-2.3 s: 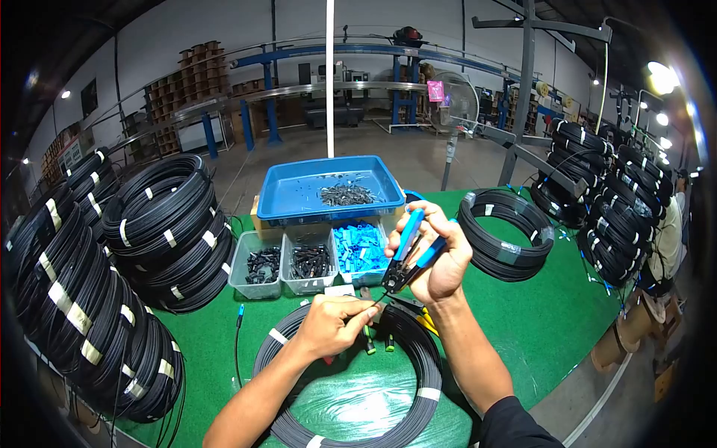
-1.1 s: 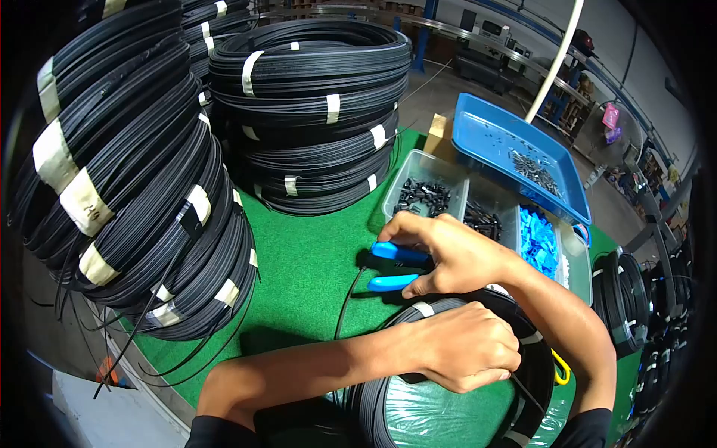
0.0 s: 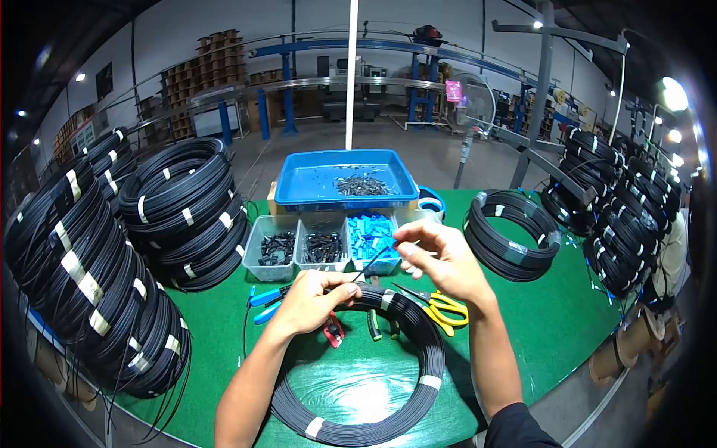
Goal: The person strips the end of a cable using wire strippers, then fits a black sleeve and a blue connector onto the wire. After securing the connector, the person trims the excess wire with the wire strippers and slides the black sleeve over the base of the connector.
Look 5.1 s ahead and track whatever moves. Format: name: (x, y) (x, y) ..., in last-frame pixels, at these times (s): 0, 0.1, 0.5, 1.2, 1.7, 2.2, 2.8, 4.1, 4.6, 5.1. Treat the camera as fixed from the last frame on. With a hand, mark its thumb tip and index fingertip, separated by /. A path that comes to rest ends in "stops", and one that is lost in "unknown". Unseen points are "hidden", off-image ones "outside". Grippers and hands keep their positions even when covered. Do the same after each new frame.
black cable end: (363, 272) (364, 271) (371, 281) (376, 281) (377, 287) (374, 283) (368, 272) (377, 284) (379, 286) (380, 291)
left hand: (355, 288)/(356, 294) (353, 290)/(354, 297) (360, 295)/(362, 294) (365, 287)/(369, 287) (368, 289)/(371, 288) (364, 288)/(369, 289) (361, 284)/(362, 280) (367, 292)/(365, 287) (367, 294)/(367, 289) (369, 298)/(371, 292)
right hand: (400, 247)/(396, 241) (390, 254)/(388, 246) (392, 259)/(392, 266) (394, 263)/(388, 275) (391, 270)/(389, 282) (384, 263)/(388, 261) (382, 260)/(387, 258) (400, 282)/(403, 278) (400, 284)/(405, 276) (401, 291)/(406, 286)

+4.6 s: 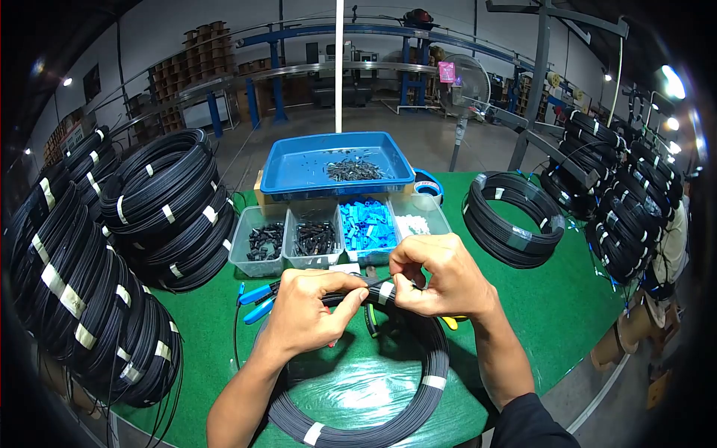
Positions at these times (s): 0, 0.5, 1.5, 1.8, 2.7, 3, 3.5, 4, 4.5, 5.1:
black cable end: (375, 283) (377, 289) (387, 290) (387, 292) (358, 299) (364, 276) (351, 229) (350, 186) (355, 200) (361, 277)
left hand: (363, 293)/(362, 286) (365, 297)/(366, 290) (373, 302)/(376, 294) (370, 303)/(375, 297) (345, 307)/(351, 297) (349, 286)/(355, 277) (348, 243)/(351, 241) (345, 176)/(348, 182) (356, 213)/(357, 212) (356, 286)/(361, 289)
right hand: (399, 280)/(405, 271) (401, 289)/(406, 283) (410, 282)/(414, 273) (412, 287)/(414, 279) (494, 246)/(497, 249) (481, 243)/(473, 240) (433, 188)/(422, 172) (367, 148)/(364, 142) (380, 178)/(370, 179) (372, 278)/(361, 259)

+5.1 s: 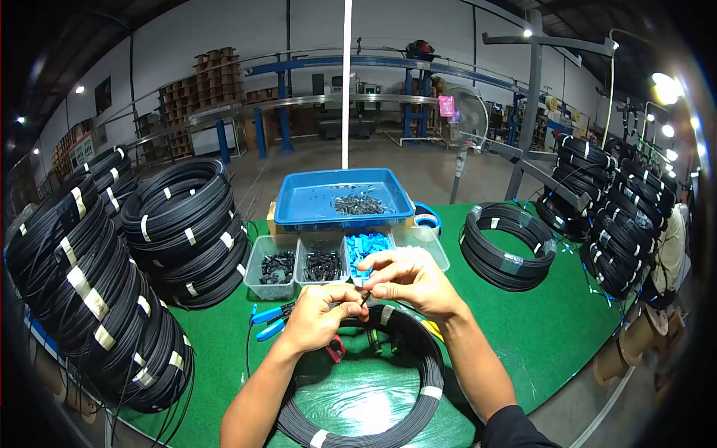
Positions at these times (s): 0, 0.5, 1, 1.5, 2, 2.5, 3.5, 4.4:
black cable end: (365, 297) (365, 299) (365, 296) (367, 292) (375, 285) (376, 286) (360, 291) (361, 303)
left hand: (361, 305)/(365, 307) (362, 304)/(362, 312) (358, 302)/(359, 310) (360, 299)/(363, 304) (366, 299)/(368, 294) (371, 302)/(367, 294) (277, 252)/(271, 236) (349, 303)/(319, 240)
right hand: (375, 297)/(366, 281) (396, 261)/(391, 253) (381, 275)/(379, 265) (385, 264)/(385, 258) (389, 259)/(389, 256) (395, 257)/(395, 252) (373, 310)/(371, 303) (372, 313)/(372, 310)

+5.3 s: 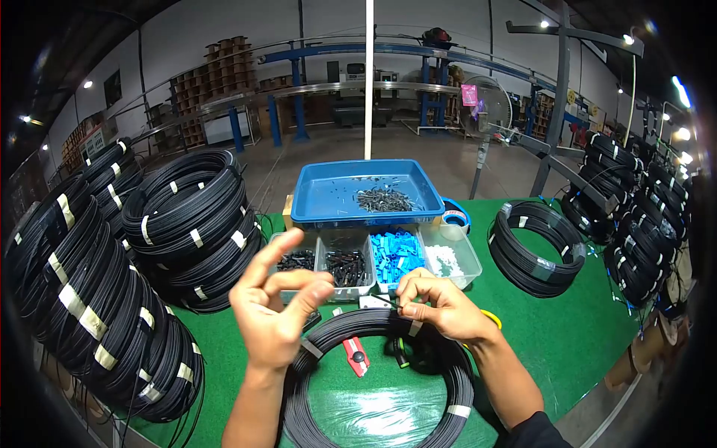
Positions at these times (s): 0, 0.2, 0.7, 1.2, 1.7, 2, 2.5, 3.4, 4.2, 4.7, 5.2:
yellow-handled wire strippers: (465, 339) (465, 339) (465, 339) (465, 339) (465, 339) (465, 339) (465, 339) (465, 339) (465, 339) (446, 326) (452, 324)
black cable end: (384, 300) (375, 296) (370, 308) (370, 309) (369, 310) (377, 305) (395, 293) (402, 325) (396, 303) (449, 279) (443, 286)
left hand: (333, 289)/(293, 233) (349, 309)/(287, 221) (349, 293)/(299, 230) (348, 294)/(316, 254) (350, 292)/(311, 244) (372, 313)/(356, 287) (373, 319)/(370, 328) (380, 345)/(383, 347) (382, 308)/(372, 318) (438, 282)/(431, 288) (429, 284)/(427, 289)
right hand: (400, 313)/(405, 313) (387, 311)/(390, 308) (384, 315)/(393, 315) (383, 317)/(393, 315) (381, 319)/(394, 317) (383, 315)/(394, 317) (416, 308)/(419, 283) (414, 328)/(411, 312) (492, 282)/(495, 271) (456, 336)/(454, 334) (459, 336)/(462, 332)

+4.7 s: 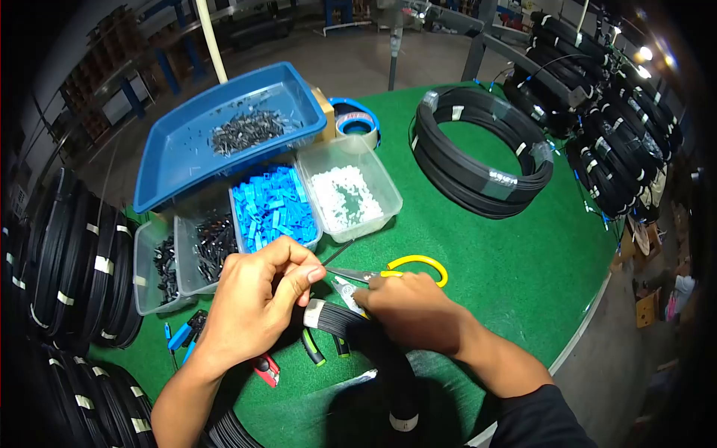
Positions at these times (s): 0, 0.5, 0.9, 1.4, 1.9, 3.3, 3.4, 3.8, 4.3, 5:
yellow-handled wire strippers: (361, 302) (369, 302) (364, 298) (374, 303) (313, 229) (272, 285) stops
black cable end: (334, 255) (329, 266) (314, 272) (252, 297) (193, 314) (214, 295) stops
left hand: (315, 268)/(308, 278) (303, 270)/(302, 277) (298, 279)/(295, 285) (239, 311)/(253, 320) (185, 321)/(206, 331) (212, 315)/(222, 325) (208, 316)/(219, 329) stops
right hand: (380, 314)/(377, 309) (383, 317)/(386, 311) (377, 314)/(371, 299) (395, 329)/(376, 298) (343, 268)/(335, 226) (286, 273)/(289, 268) (285, 273)/(289, 268) (285, 275)/(289, 273) (282, 278)/(285, 275) (276, 281)/(287, 273)

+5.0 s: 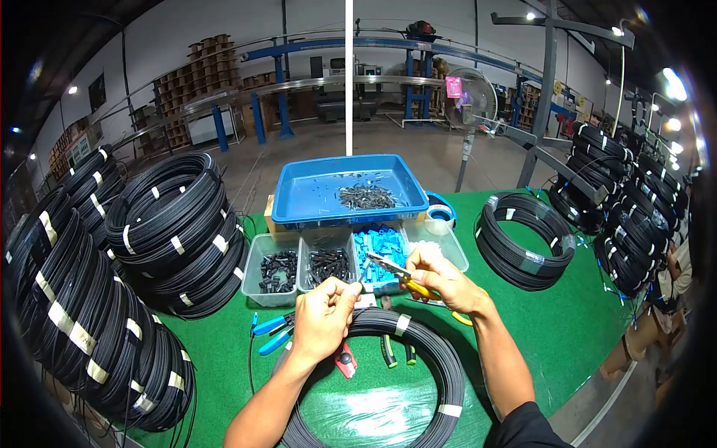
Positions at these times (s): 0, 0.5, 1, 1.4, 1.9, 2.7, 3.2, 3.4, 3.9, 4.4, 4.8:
yellow-handled wire strippers: (406, 278) (405, 277) (403, 275) (406, 274) (415, 273) (451, 243) (441, 242) (416, 193) (411, 189) (440, 254) (418, 269)
black cable end: (363, 277) (362, 278) (365, 278) (367, 279) (375, 285) (381, 292) (367, 264) (351, 211) (368, 218) (364, 276) (362, 283)
right hand: (410, 275)/(412, 276) (409, 276)/(412, 277) (407, 279)/(410, 278) (407, 284)/(415, 278) (416, 286)/(425, 276) (449, 256)/(453, 251) (443, 254)/(444, 247) (420, 205)/(422, 206) (408, 192)/(412, 191) (444, 239)/(431, 243) (430, 256)/(416, 264)

